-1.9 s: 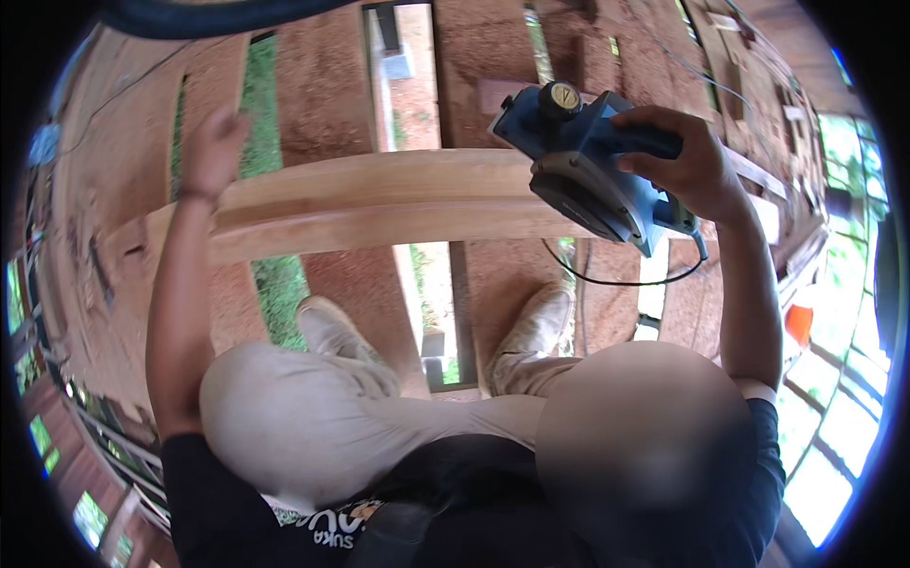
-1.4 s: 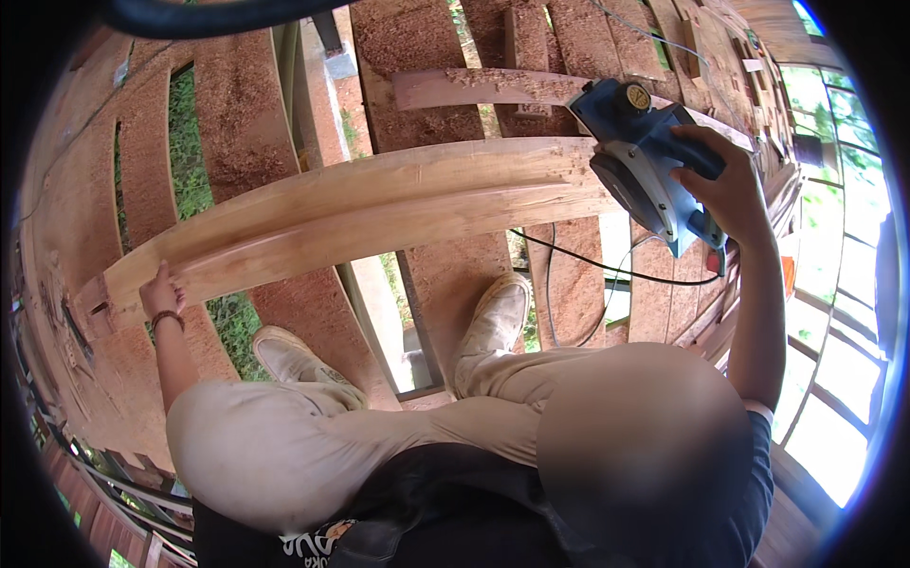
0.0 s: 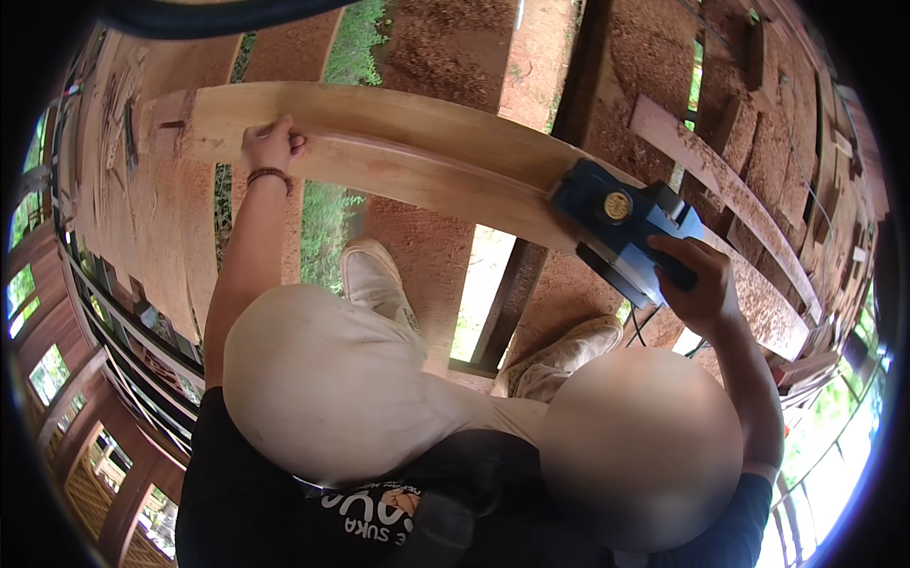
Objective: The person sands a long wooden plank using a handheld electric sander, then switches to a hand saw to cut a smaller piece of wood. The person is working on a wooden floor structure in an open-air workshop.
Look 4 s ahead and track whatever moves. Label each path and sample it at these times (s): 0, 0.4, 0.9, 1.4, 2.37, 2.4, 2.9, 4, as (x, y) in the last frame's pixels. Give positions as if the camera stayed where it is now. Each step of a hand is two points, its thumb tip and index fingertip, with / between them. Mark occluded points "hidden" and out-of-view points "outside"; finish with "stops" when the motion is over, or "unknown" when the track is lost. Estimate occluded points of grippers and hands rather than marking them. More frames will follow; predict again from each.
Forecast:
blue electric hand planer: (626, 230) (477, 149) (637, 148) (585, 237) (658, 247) (660, 258) (525, 196) (700, 285)
long thin wooden strip: (448, 162) (394, 152) (451, 170) (450, 170) (468, 168) (469, 168) (424, 150) (502, 174)
left hand: (289, 115)/(278, 125) (294, 112)/(281, 126) (292, 114)/(283, 126) (304, 111)/(295, 125) (311, 109)/(300, 124) (310, 108)/(299, 124) (305, 106)/(299, 121) (279, 101)/(274, 110)
right hand: (662, 270)/(652, 240) (513, 176)/(485, 141) (695, 204)/(684, 152) (621, 276)/(606, 245) (692, 292)/(684, 263) (689, 298)/(682, 270) (562, 239)/(534, 206) (724, 324)/(723, 304)

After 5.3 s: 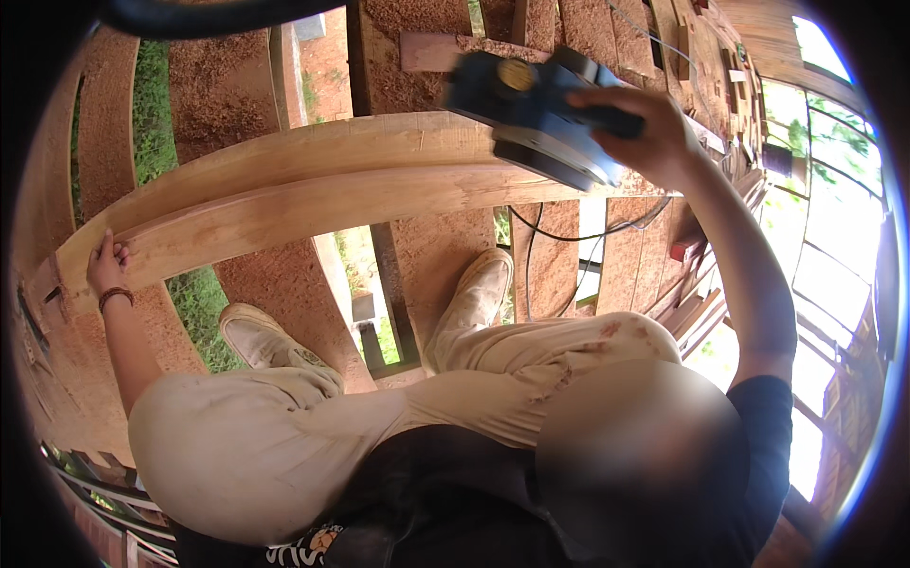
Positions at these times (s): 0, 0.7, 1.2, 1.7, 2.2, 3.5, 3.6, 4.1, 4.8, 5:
blue electric hand planer: (540, 114) (575, 185) (480, 176) (237, 194) (560, 150) (277, 192) (232, 200) (428, 114) (603, 198) (568, 193)
long thin wooden strip: (313, 177) (314, 199) (270, 206) (172, 225) (297, 200) (221, 212) (195, 216) (296, 205) (316, 212) (294, 214)
left hand: (108, 228)/(112, 238) (98, 250)/(101, 256) (107, 251)/(107, 254) (114, 241)/(112, 246) (110, 252)/(110, 259) (118, 251)/(119, 262) (122, 241)/(124, 253) (112, 250)/(113, 252) (95, 266)/(101, 267) (90, 280)/(96, 280)
right hand: (593, 131)/(567, 101) (621, 211)/(608, 194) (538, 195)/(515, 181) (266, 230)/(224, 213) (608, 175)/(584, 148) (327, 209)/(279, 195) (272, 220)/(226, 207) (493, 130)/(452, 96) (647, 231)/(635, 207) (618, 222)/(604, 203)

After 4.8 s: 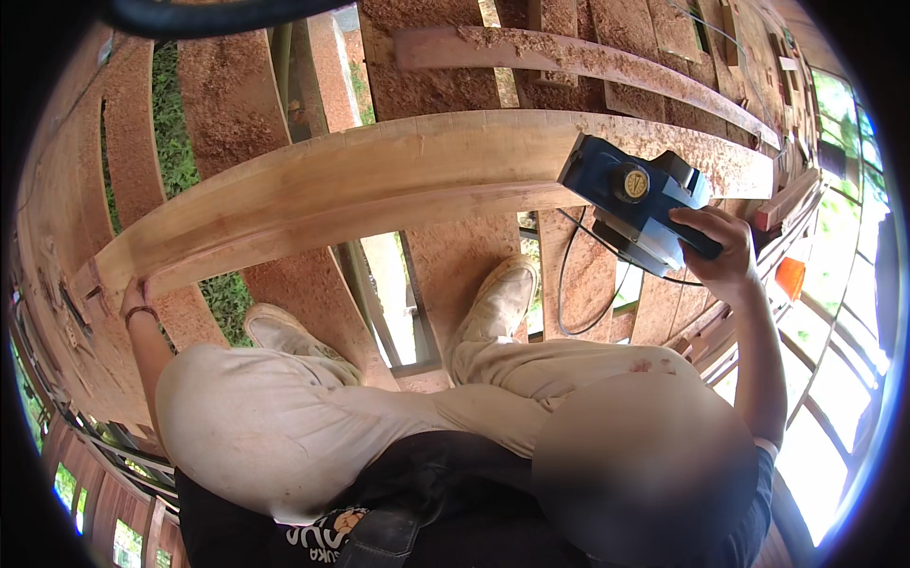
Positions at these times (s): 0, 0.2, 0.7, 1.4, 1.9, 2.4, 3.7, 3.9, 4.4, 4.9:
blue electric hand planer: (637, 202) (597, 195) (470, 190) (165, 273) (503, 105) (664, 204) (555, 169) (503, 165) (332, 162) (604, 181)
long thin wooden strip: (348, 207) (327, 211) (273, 228) (180, 259) (296, 207) (338, 181) (313, 189) (309, 190) (255, 200) (328, 182)
left hand: (133, 267)/(138, 267) (129, 280)/(134, 279) (140, 272)/(143, 273) (146, 261)/(150, 262) (210, 245)/(194, 228) (241, 216)/(239, 207) (240, 211)/(237, 207) (243, 209)/(240, 206) (239, 208)/(237, 200) (232, 213)/(231, 204)
right hand: (687, 243)/(673, 214) (655, 231)/(637, 209) (538, 208)/(504, 192) (185, 279)/(164, 264) (558, 64)/(554, 26) (700, 199)/(704, 183) (603, 199)/(589, 180) (551, 195)/(528, 174) (376, 186)/(345, 163) (648, 215)/(639, 191)

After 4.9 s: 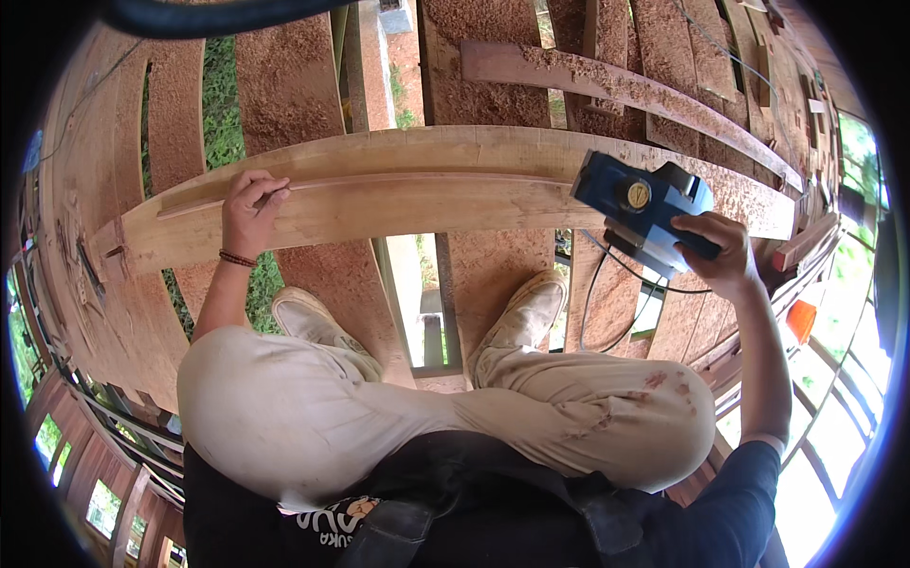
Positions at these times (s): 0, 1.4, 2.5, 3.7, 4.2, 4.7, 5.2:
blue electric hand planer: (644, 210) (614, 211) (705, 181) (528, 26) (547, 29) (544, 11) (544, 11)
long thin wooden strip: (384, 176) (376, 181) (343, 101) (203, 42) (225, 116) (184, 299) hidden
left hand: (284, 190)/(284, 182) (286, 196)/(284, 191) (239, 212)/(247, 215) (151, 279)/(161, 257) (183, 254)/(191, 246) (159, 367)/(159, 354) unknown
right hand: (680, 246)/(675, 222) (655, 243)/(646, 219) (740, 169)/(743, 150) outside outside unknown

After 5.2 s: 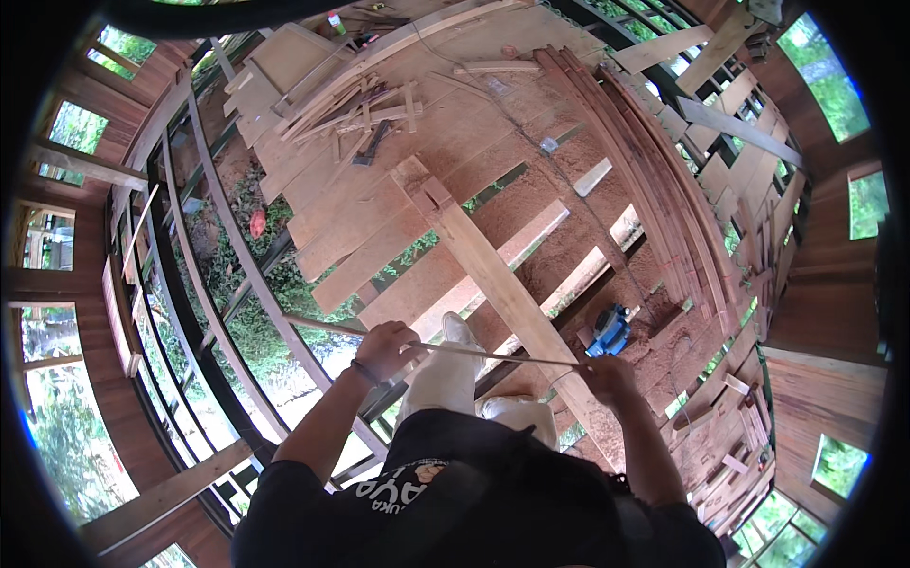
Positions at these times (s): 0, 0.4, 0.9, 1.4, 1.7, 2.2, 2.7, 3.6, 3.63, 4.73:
long thin wooden strip: (448, 349) (385, 249) (330, 152) (381, 4) outside outside (418, 20) (419, 66) (419, 66) (418, 41)
left hand: (420, 352)/(415, 347) (356, 310)/(360, 317) (295, 234)/(303, 241) (388, 11)/(393, 18) outside (313, 29)/(323, 24) (356, 48)/(365, 42) (337, 86)/(342, 91) stops
right hand: (577, 371)/(581, 366) (638, 274)/(644, 269) (637, 287)/(641, 288) (545, 51)/(545, 50) outside outside outside/(475, 1) (468, 36)/(473, 36) (468, 36)/(472, 37) (449, 20)/(455, 17)

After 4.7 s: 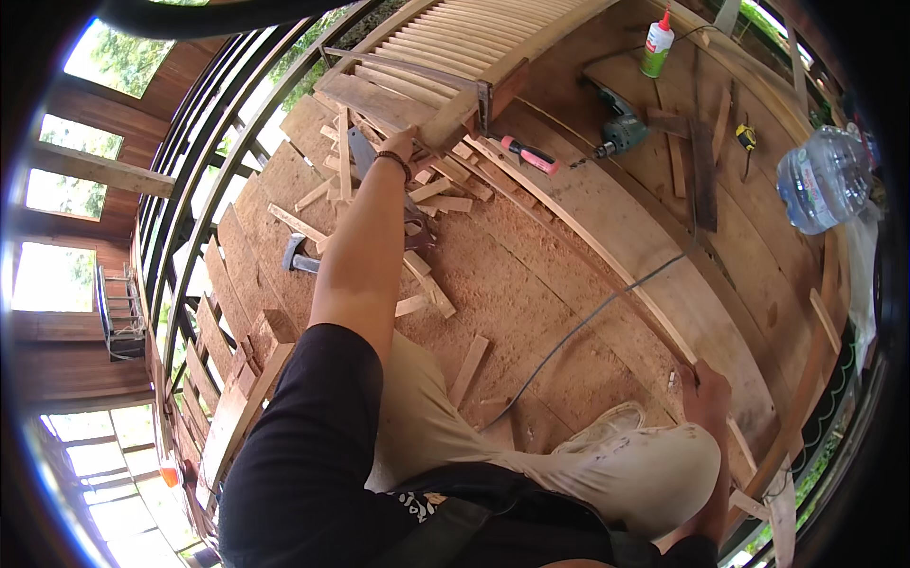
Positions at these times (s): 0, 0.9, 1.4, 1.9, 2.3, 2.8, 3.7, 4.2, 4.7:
long thin wooden strip: (614, 278) (627, 285) (624, 278) (627, 281) (629, 280) (628, 277) (601, 274) (522, 212) (523, 159)
left hand: (415, 124)/(424, 131) (413, 125)/(422, 131) (413, 125)/(423, 131) (412, 124)/(420, 131) (409, 128)/(417, 135) (411, 126)/(419, 133) (422, 123)/(434, 133) (438, 123)/(446, 138) (440, 124)/(448, 137)
right hand: (685, 369)/(698, 382) (693, 381)/(701, 393) (684, 377)/(686, 380) (674, 337)/(685, 352) (683, 331)/(693, 346) (679, 337)/(694, 353) (545, 227)/(549, 197) (475, 142)/(488, 150) (520, 166)/(535, 173)

